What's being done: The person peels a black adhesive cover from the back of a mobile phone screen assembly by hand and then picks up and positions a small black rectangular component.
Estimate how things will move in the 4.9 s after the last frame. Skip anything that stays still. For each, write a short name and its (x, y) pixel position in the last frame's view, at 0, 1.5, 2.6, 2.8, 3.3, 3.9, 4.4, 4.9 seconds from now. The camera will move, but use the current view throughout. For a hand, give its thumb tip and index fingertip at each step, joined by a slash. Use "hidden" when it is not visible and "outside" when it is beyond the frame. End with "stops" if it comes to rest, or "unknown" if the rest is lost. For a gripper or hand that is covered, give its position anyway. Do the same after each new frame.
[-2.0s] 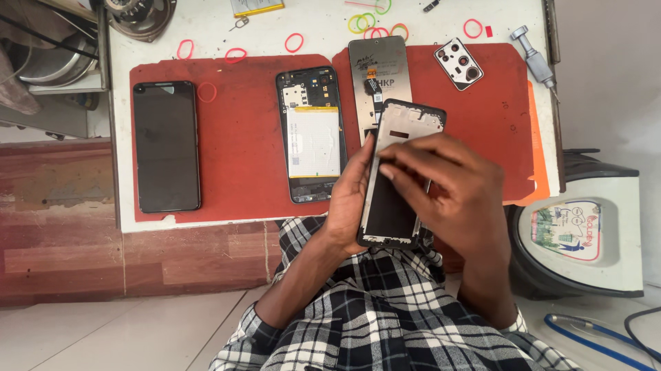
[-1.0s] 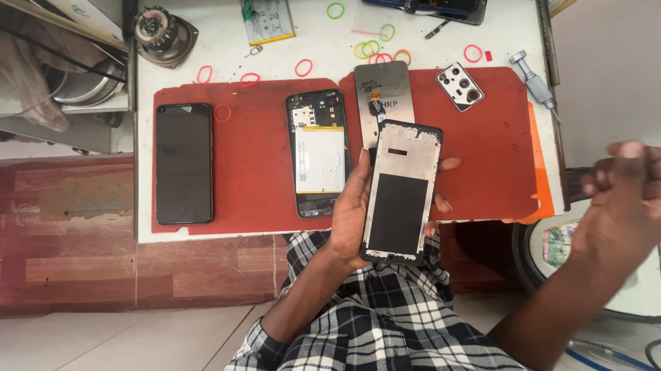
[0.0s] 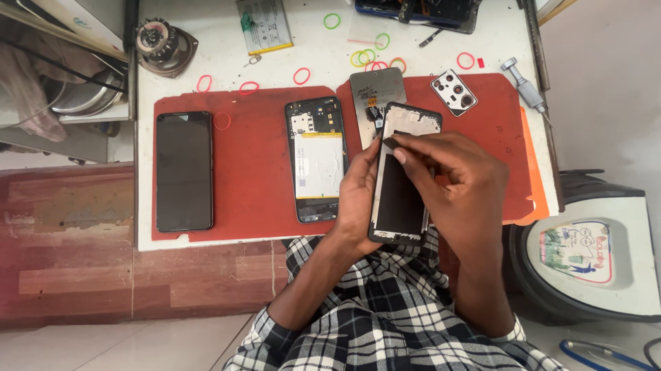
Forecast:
small black rectangular piece: (390, 143) (378, 186) (367, 211) (370, 208) (365, 223) stops
left hand: (370, 146)/(405, 145) (369, 139)/(412, 138) (357, 131)/(397, 108) (354, 135)/(392, 106) (363, 132)/(404, 113) (363, 133)/(410, 129) (359, 130)/(406, 117) (362, 132)/(405, 130)
right hand: (401, 152)/(404, 133) (386, 192)/(385, 176) (372, 219)/(372, 202) (375, 215)/(373, 200) (372, 225)/(370, 212) stops

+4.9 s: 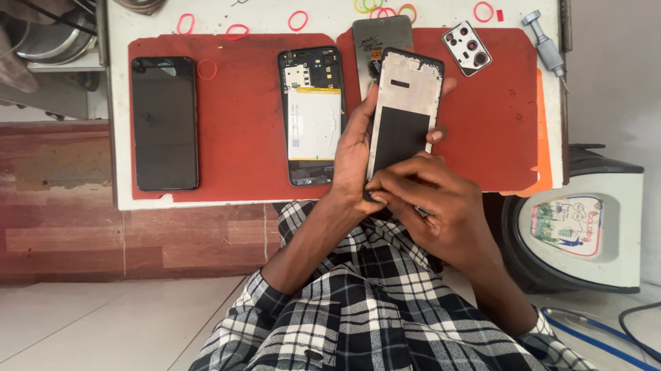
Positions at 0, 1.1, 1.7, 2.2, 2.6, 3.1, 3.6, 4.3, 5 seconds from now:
small black rectangular piece: (370, 193) (382, 160) (385, 146) (375, 169) (371, 176) (380, 164) (374, 184) (378, 164) (393, 128)
left hand: (369, 87)/(418, 86) (368, 92)/(419, 93) (365, 97)/(410, 91) (365, 97)/(414, 90) (367, 101)/(430, 96) (366, 101)/(413, 97) (364, 95)/(426, 91) (366, 96)/(411, 96) (370, 104)/(409, 98)
right hand: (377, 196)/(376, 181) (388, 170)/(393, 152) (391, 154)/(398, 140) (384, 168)/(380, 157) (374, 178)/(374, 167) (385, 171)/(388, 153) (380, 189)/(381, 174) (382, 170)/(384, 155) (398, 133)/(406, 119)

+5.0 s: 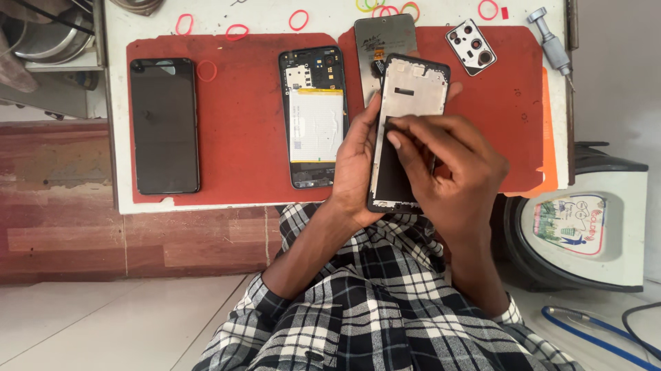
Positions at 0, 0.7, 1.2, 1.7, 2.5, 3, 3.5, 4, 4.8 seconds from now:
phone screen frame with silver plate and black patch: (409, 134) (410, 144) (409, 145) (407, 146) (406, 147) (406, 146) (401, 141) (408, 140) (410, 140)
small black rectangular piece: (390, 127) (412, 66) (411, 67) (406, 77) (402, 79) (407, 70) (392, 65) (390, 65) hidden
left hand: (367, 103)/(407, 96) (377, 108)/(413, 109) (377, 109)/(412, 101) (376, 109)/(426, 124) (374, 111)/(418, 115) (375, 107)/(417, 111) (368, 99)/(415, 111) (374, 96)/(424, 110) (375, 98)/(428, 98)
right hand: (396, 133)/(404, 118) (419, 73)/(426, 66) (420, 77)/(429, 66) (409, 81)/(415, 65) (404, 81)/(410, 65) (409, 73)/(415, 54) (401, 73)/(405, 47) (401, 73)/(401, 50) (442, 61)/(456, 24)

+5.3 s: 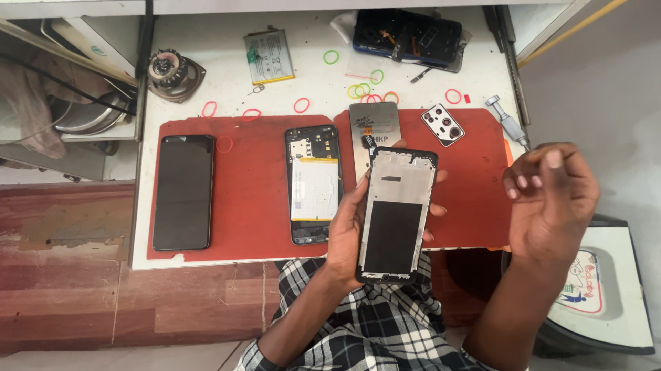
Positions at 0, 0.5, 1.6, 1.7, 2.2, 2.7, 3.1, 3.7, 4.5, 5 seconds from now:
small black rectangular piece: hidden hidden (410, 170) (403, 170) (395, 168) (391, 167) hidden hidden hidden hidden
left hand: (362, 172)/(409, 154) (364, 180)/(417, 169) (366, 183)/(390, 148) (365, 184)/(390, 149) (369, 189)/(393, 154) (370, 189)/(398, 155) (377, 190)/(404, 159) (376, 189)/(398, 160) stops
right hand: (548, 155)/(534, 173) (485, 166)/(469, 158) (405, 180)/(422, 161) (401, 180)/(411, 164) (396, 179)/(407, 163) (394, 179)/(405, 165) (405, 176)/(413, 179) (403, 175)/(412, 177) (395, 176)/(405, 181) (390, 175)/(400, 174)

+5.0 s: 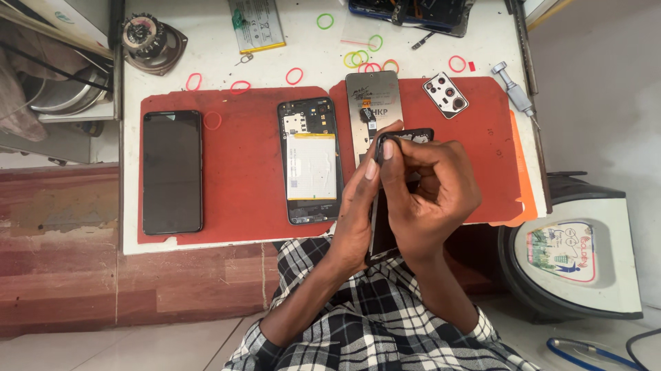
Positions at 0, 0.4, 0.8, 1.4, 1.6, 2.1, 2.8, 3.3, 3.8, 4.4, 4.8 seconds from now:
phone screen frame with silver plate and black patch: (396, 195) (396, 196) (396, 198) (395, 193) (392, 191) (391, 193) (393, 194) (391, 196) (385, 191) (381, 187) (380, 186)
small black rectangular piece: hidden hidden hidden hidden hidden (372, 147) (376, 135) (372, 159) (357, 209) (359, 211) (360, 213)
left hand: (371, 163)/(394, 131) (370, 165)/(393, 132) (368, 168)/(393, 132) (365, 164)/(389, 136) (358, 162)/(384, 130) (359, 163)/(393, 157) (360, 161)/(386, 132) (358, 156)/(392, 161) (350, 146)/(390, 129) (341, 145)/(374, 116) (338, 142)/(371, 113)
right hand: (389, 147)/(400, 145) (391, 147)/(400, 149) (415, 138)/(425, 146) (392, 146)/(402, 148) (375, 145)/(386, 142) (379, 147)/(387, 134) (382, 143)/(392, 129) (376, 160)/(380, 143) (362, 213)/(361, 199) (364, 239)/(358, 218) (372, 247)/(354, 229)

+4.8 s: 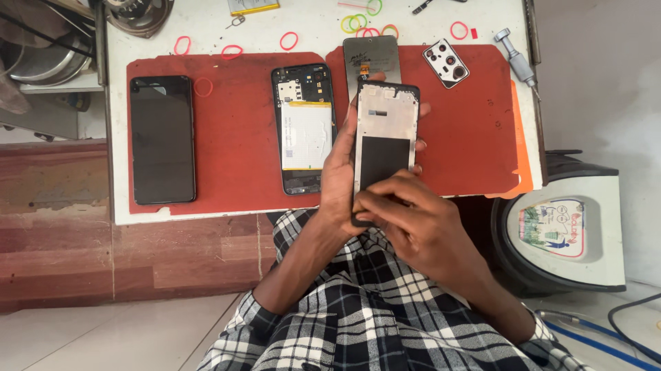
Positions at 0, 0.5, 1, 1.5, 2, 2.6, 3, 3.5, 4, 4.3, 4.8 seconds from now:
phone screen frame with silver plate and black patch: (386, 156) (387, 148) (391, 122) (390, 124) (390, 125) stops
small black rectangular piece: (366, 182) (368, 184) (386, 161) (365, 160) (365, 161) (356, 191) (365, 163) (370, 165) (368, 177) (365, 168) (362, 185)
left hand: (344, 108)/(379, 78) (344, 109)/(387, 80) (342, 95)/(416, 83) (349, 97)/(413, 91) (350, 97)/(413, 83) (350, 97)/(411, 87) (348, 104)/(411, 101) (351, 103)/(408, 97) (350, 107)/(407, 96) (348, 104)/(409, 93) (347, 101)/(410, 91)
right hand: (376, 219)/(359, 199) (375, 189)/(372, 173) (387, 173)/(392, 148) (373, 169)/(375, 152) (370, 172)/(375, 154) (366, 196)/(361, 180) (370, 173)/(372, 156) (377, 172)/(378, 153) (379, 179)/(374, 167) (374, 175)/(375, 155) (372, 191)/(367, 177)

